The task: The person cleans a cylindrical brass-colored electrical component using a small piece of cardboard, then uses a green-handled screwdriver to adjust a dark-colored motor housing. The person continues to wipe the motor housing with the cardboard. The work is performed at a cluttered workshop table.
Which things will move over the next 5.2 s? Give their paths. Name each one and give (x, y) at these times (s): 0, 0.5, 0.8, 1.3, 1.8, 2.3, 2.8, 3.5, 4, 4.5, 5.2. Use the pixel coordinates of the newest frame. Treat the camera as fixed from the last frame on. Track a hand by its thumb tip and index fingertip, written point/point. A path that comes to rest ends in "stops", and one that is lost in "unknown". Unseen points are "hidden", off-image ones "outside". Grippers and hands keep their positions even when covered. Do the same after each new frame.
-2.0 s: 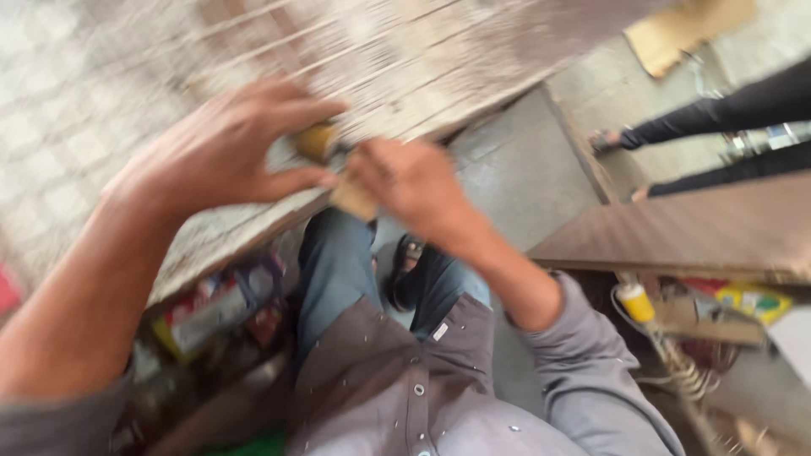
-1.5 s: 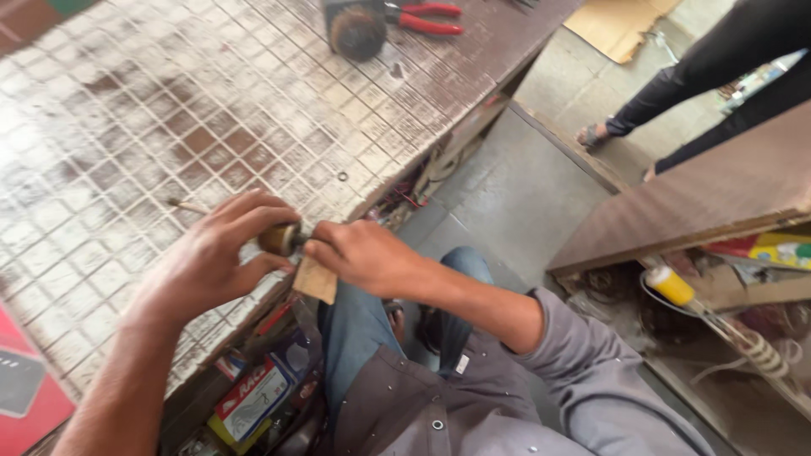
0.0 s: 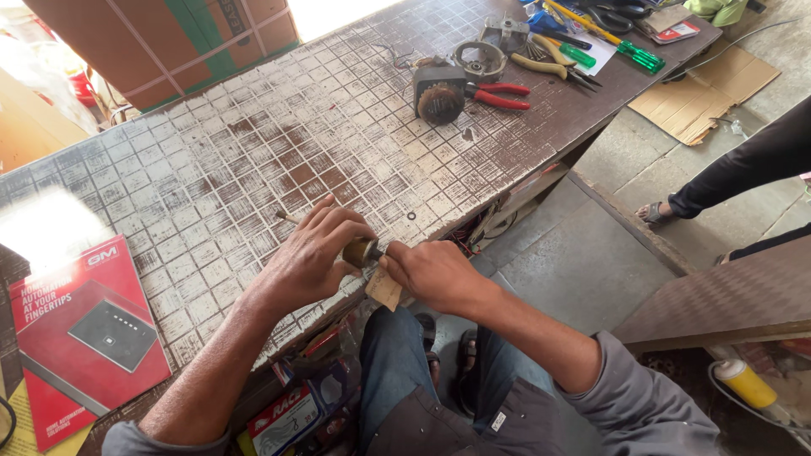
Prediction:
brass-colored rotor with steel shaft: (360, 252) (359, 259) (365, 251) (373, 243) (371, 247) (379, 249) (381, 241) (376, 248) (377, 248) (376, 249) (354, 233)
small tan cardboard-like piece with red back: (384, 289) (384, 293) (385, 287) (381, 286) (387, 284) (380, 277) (406, 259) (403, 268) (404, 267) (405, 264) (423, 180)
left hand: (362, 275)/(372, 232) (362, 284)/(370, 242) (373, 271)/(382, 230) (378, 270)/(383, 226) (372, 272)/(383, 228) (385, 272)/(395, 229) (393, 270)/(387, 226) (384, 274)/(388, 232) (384, 275)/(387, 230) (384, 276)/(388, 234) (375, 257)/(360, 205)
right hand: (381, 262)/(400, 259) (382, 267)/(397, 263) (390, 269)/(407, 264) (395, 259)/(413, 256) (407, 262)/(414, 255) (408, 263)/(412, 253) (426, 254)/(429, 242) (414, 263)/(414, 253) (415, 259)/(419, 255) (417, 260)/(420, 255) (455, 158)/(463, 151)

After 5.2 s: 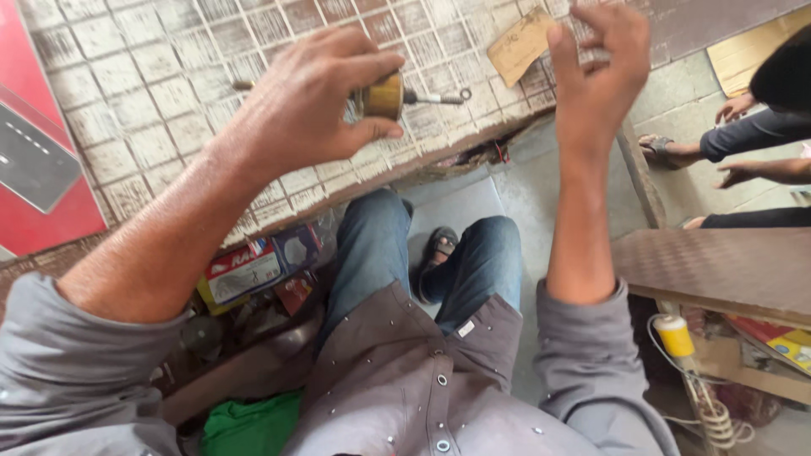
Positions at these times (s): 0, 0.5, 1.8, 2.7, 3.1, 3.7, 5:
small dark washer: (465, 94) (462, 95) (460, 125) (445, 122) (437, 118) (441, 116) (431, 118)
left hand: (400, 137)/(399, 56) (373, 149)/(391, 26) unknown
right hand: (548, 26)/(563, 18) (469, 102)/(471, 77) (464, 122)/(473, 115) (438, 134)/(456, 115) (429, 131)/(448, 111) (446, 126)/(453, 105) (428, 130)/(441, 106)

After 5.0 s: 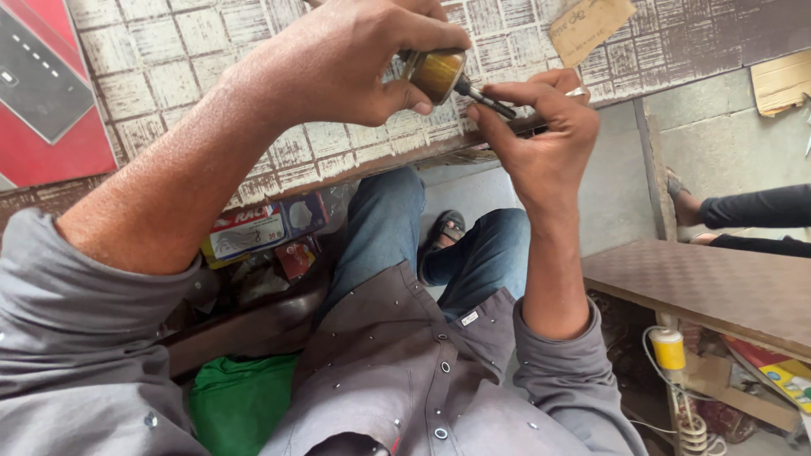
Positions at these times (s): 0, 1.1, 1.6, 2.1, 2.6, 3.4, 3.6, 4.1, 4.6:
brass-colored rotor with steel shaft: (436, 73) (433, 75) (435, 71) (473, 80) (473, 54) (356, 6) (211, 19) (162, 36) (114, 53)
left hand: (424, 111)/(463, 43) (422, 114)/(461, 46) (414, 106)/(453, 9) (430, 76)/(428, 5) (454, 112)/(460, 14) (356, 44)/outside (250, 38)/outside (246, 34)/outside unknown
right hand: (470, 111)/(490, 87) (455, 108)/(477, 77) (486, 127)/(501, 111) (471, 135)/(480, 124) (460, 138)/(464, 106) (474, 125)/(485, 106) (473, 125)/(485, 105) (470, 134)/(481, 117) (604, 7)/outside

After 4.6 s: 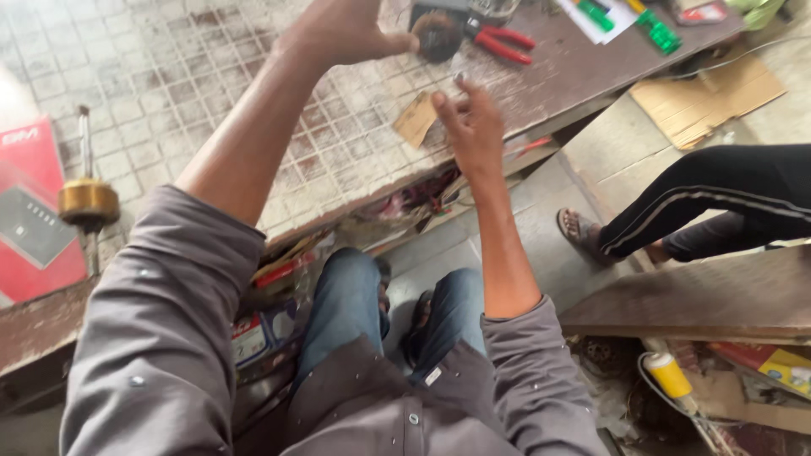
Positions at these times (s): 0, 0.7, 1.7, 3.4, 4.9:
small tan cardboard-like piece with red back: (417, 119) (441, 120) (437, 102) (431, 115) (431, 115)
dark motor housing with copper windings: (438, 30) (428, 41) (337, 122) (317, 117) (309, 109)
right hand: (432, 103)/(449, 94) (447, 113)/(457, 85) (450, 106)/(468, 91) (351, 140)/(373, 137) (411, 121)/(415, 137)

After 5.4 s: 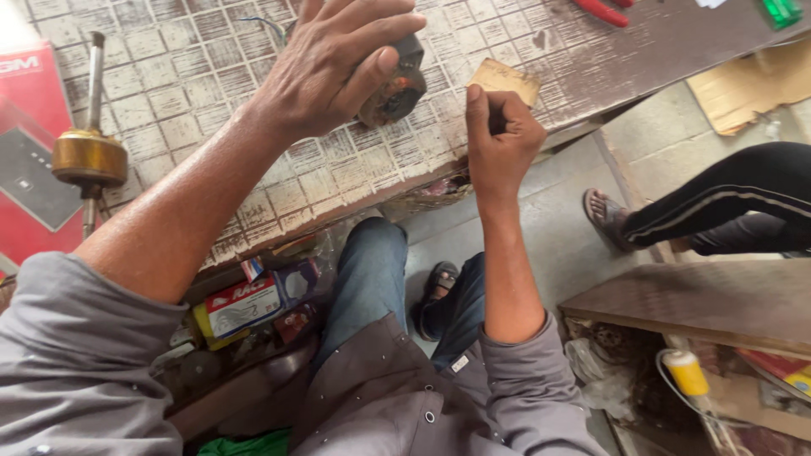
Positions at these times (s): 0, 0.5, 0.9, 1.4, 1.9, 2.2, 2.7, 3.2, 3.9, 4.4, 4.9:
dark motor housing with copper windings: (393, 79) (382, 72) (378, 81) (383, 84) (388, 90) (391, 90) (389, 88) (381, 99) (374, 107) (381, 107) hidden
green-handled screwdriver: outside outside outside outside outside outside outside (554, 180) (453, 204) (424, 208) (416, 206)
left hand: (383, 50)/(407, 22) (375, 29)/(387, 17) (384, 43)/(407, 33) (378, 43)/(401, 35) (390, 58)/(408, 35) (390, 59)/(408, 45) (383, 68)/(409, 43) (386, 79)/(399, 51) (376, 87)/(385, 59) (375, 81)/(391, 54) unknown
right hand: (475, 89)/(476, 111) (476, 89)/(476, 112) (472, 90)/(473, 112) (469, 92)/(469, 112) outside outside outside (570, 183)/(556, 154) (424, 175)/(427, 165) (404, 170)/(407, 165) (398, 166)/(404, 161)

